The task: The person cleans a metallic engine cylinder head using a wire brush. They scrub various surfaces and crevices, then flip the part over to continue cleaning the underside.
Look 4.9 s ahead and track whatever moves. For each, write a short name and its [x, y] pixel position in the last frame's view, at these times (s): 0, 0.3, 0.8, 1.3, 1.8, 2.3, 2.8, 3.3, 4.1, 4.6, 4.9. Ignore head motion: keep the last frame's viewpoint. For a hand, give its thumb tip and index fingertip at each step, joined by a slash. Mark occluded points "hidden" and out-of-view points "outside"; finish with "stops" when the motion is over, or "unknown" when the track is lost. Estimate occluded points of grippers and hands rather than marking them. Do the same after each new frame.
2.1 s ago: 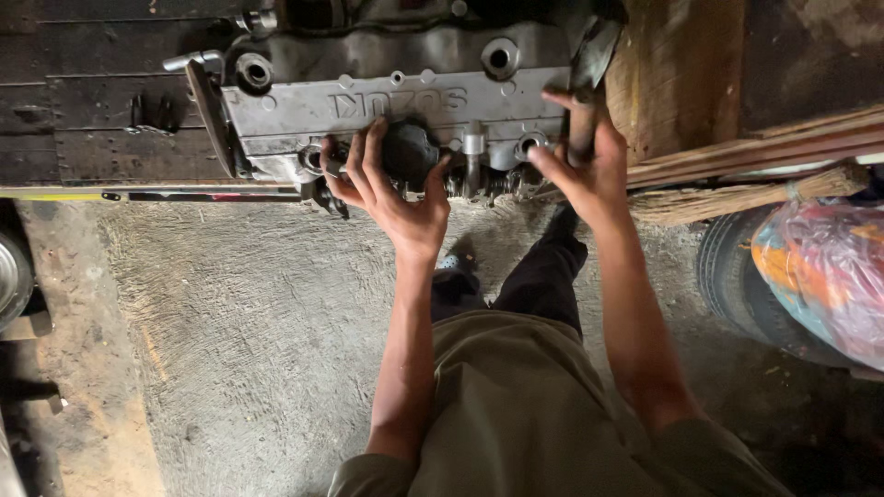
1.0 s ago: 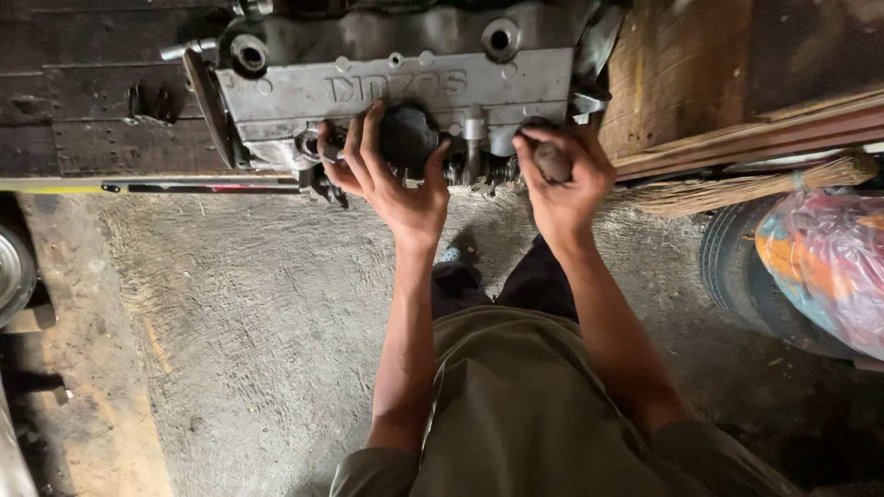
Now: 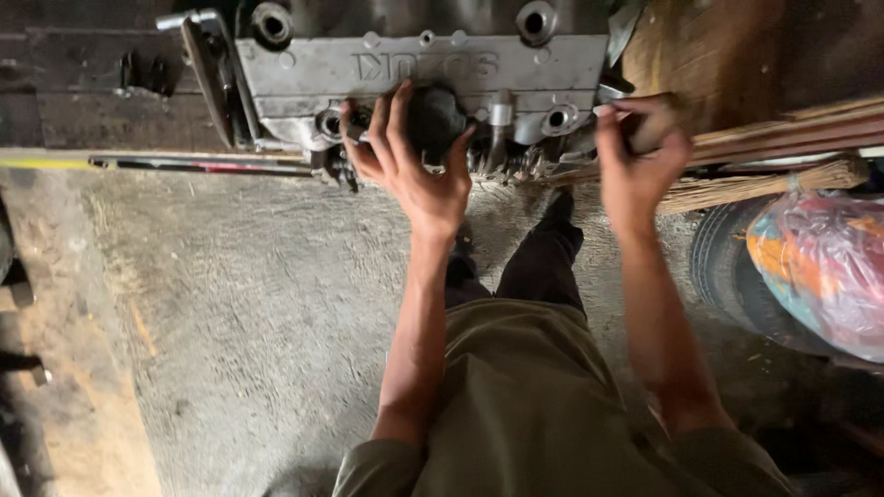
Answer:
wire brush with brown handle: [644, 127] [621, 95] [597, 59] [627, 55] [622, 55] [627, 55] [630, 62] [654, 54] [665, 59] [691, 83] [729, 107]
left hand: [469, 124]/[399, 93] [485, 143]/[404, 110] [551, 175]/[532, 141] [577, 171]/[549, 117] [585, 165]/[559, 108] [591, 172]/[561, 100] [577, 170]/[545, 114] [587, 170]/[547, 111] [569, 173]/[535, 106] [546, 185]/[534, 105] [463, 198]/[456, 149]
right hand: [604, 110]/[616, 119] [559, 130]/[624, 51] [544, 98]/outside [584, 81]/outside [599, 72]/[591, 9] [604, 65]/[593, 5] [610, 72]/[597, 10] [634, 63]/[619, 12] [640, 66]/[633, 43] [655, 89]/[677, 97] [738, 107]/[738, 137]

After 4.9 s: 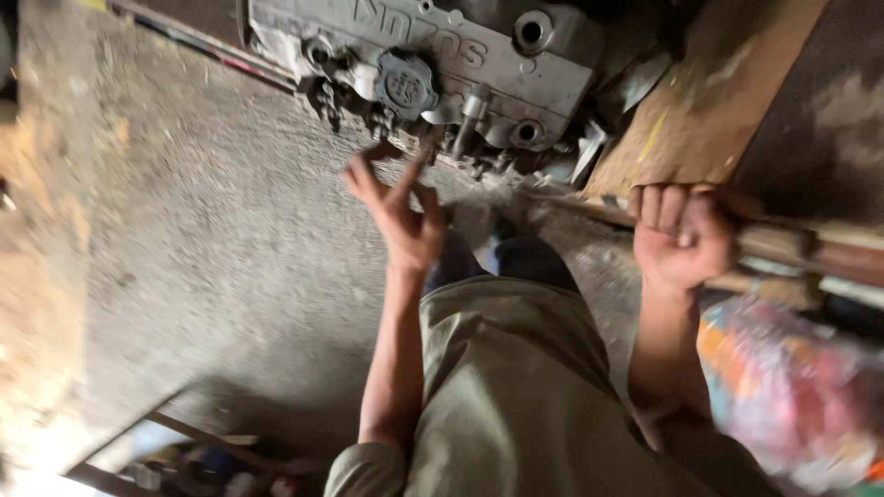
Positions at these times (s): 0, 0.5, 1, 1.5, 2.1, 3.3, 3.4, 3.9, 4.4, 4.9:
wire brush with brown handle: [691, 204] [487, 251] [451, 246] [550, 275] [553, 254] [524, 254] [538, 252] [586, 258] [575, 248] [585, 246]
left hand: [426, 186]/[432, 137] [358, 113]/[294, 39] [335, 102]/[321, 68] [339, 102]/[326, 97] [337, 96]/[326, 95] [338, 96]/[327, 93] [338, 99]/[325, 94] [337, 88]/[327, 83] stops
right hand: [695, 208]/[689, 236] [451, 244]/[473, 257] [423, 227]/[444, 239] [551, 267]/[546, 279] [556, 250]/[547, 262] [513, 247]/[513, 253] [535, 242]/[530, 242] [599, 258]/[581, 263] [584, 246]/[568, 257] [595, 247]/[581, 256]

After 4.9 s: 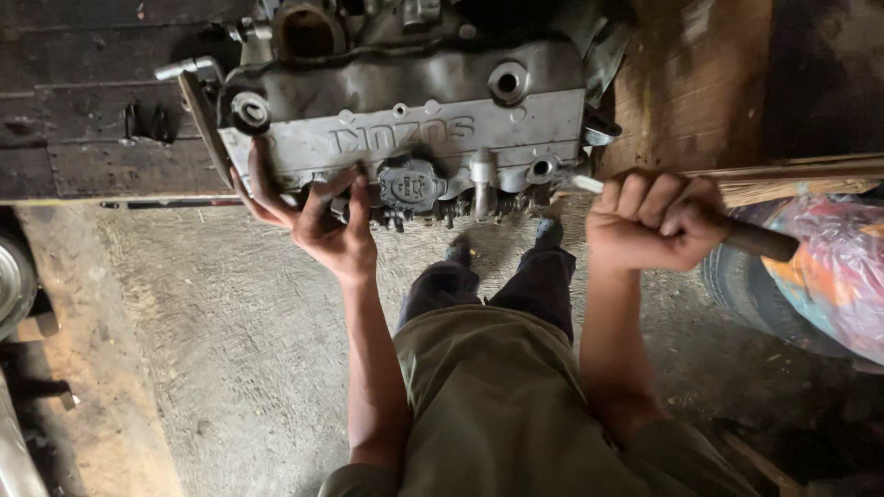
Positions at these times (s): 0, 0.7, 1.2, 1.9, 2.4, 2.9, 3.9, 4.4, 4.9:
wire brush with brown handle: [674, 213] [665, 209] [651, 215] [660, 211] [666, 188] [665, 177] [667, 221] [639, 234] [589, 277]
right hand: [688, 210]/[674, 224] [702, 204]/[670, 223] [683, 209]/[655, 228] [675, 206]/[662, 219] [683, 173]/[675, 195] [682, 151]/[670, 179] [689, 208]/[670, 230] [645, 226]/[636, 242] [557, 301]/[565, 272]

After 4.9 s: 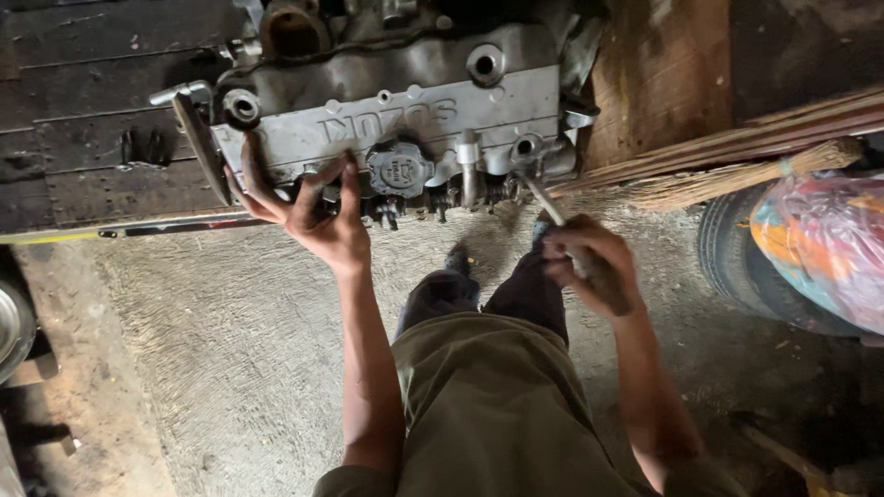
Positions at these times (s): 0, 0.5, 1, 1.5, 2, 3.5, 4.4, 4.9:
wire brush with brown handle: [575, 244] [547, 255] [559, 226] [557, 222] [557, 218] [659, 193] [658, 100] [671, 91]
left hand: [352, 164]/[341, 169] [350, 167]/[337, 174] [347, 171]/[336, 173] [345, 169]/[335, 171] [345, 168]/[336, 170] [467, 181]/[442, 185] [539, 137]/[524, 134] [560, 132]/[543, 128]
right hand: [546, 271]/[551, 242] [557, 350]/[530, 249] [550, 238]/[551, 198] [552, 237]/[549, 192] [558, 231]/[552, 191] [665, 211]/[664, 159] [674, 112]/[643, 66] [690, 103]/[659, 55]

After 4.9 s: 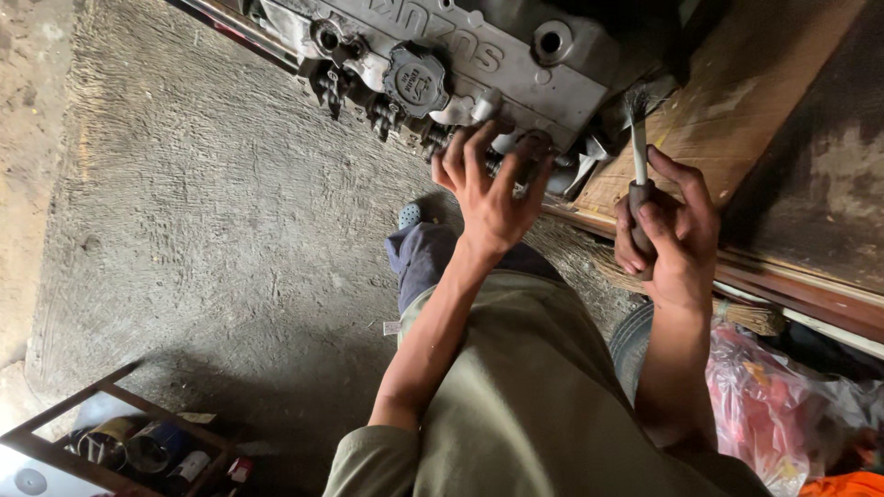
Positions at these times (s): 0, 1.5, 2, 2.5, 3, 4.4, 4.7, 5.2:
wire brush with brown handle: [641, 186] [659, 190] [660, 187] [656, 193] [647, 196] [661, 195] stops
left hand: [543, 158]/[531, 142] [520, 156]/[489, 128] [467, 154]/[449, 140] [538, 155]/[522, 131] [486, 171]/[479, 161] [514, 159]/[536, 125] [514, 158]/[545, 123] [530, 136]/[525, 113]
right hand: [646, 206]/[654, 152] [664, 208]/[675, 162] [665, 207]/[676, 160] [659, 211]/[671, 165] [652, 216]/[662, 162] [668, 213]/[670, 166] stops

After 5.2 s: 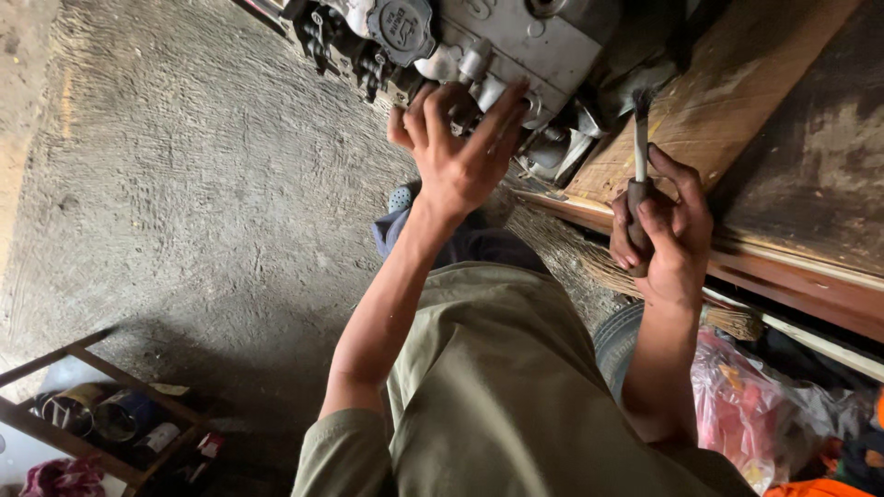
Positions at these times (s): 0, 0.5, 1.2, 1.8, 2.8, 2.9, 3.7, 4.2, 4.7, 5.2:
wire brush with brown handle: [641, 184] [644, 184] [642, 182] [644, 195] [644, 194] [644, 198] [637, 196] [638, 190] [651, 199] [627, 188]
left hand: [518, 112]/[512, 82] [504, 87]/[568, 23] [529, 80]/[587, 20] [538, 101]/[574, 15] [526, 103]/[563, 10] [527, 91]/[558, 0] [506, 71]/[576, 17] [526, 101]/[568, 22] [537, 112]/[552, 12] [522, 124]/[519, 96]
right hand: [646, 201]/[654, 151] [648, 204]/[659, 150] [644, 201]/[658, 148] [648, 212]/[663, 163] [644, 215]/[666, 163] [646, 217]/[666, 165] [639, 214]/[660, 163] [638, 208]/[659, 159] [654, 217]/[675, 166] [627, 204]/[648, 154]

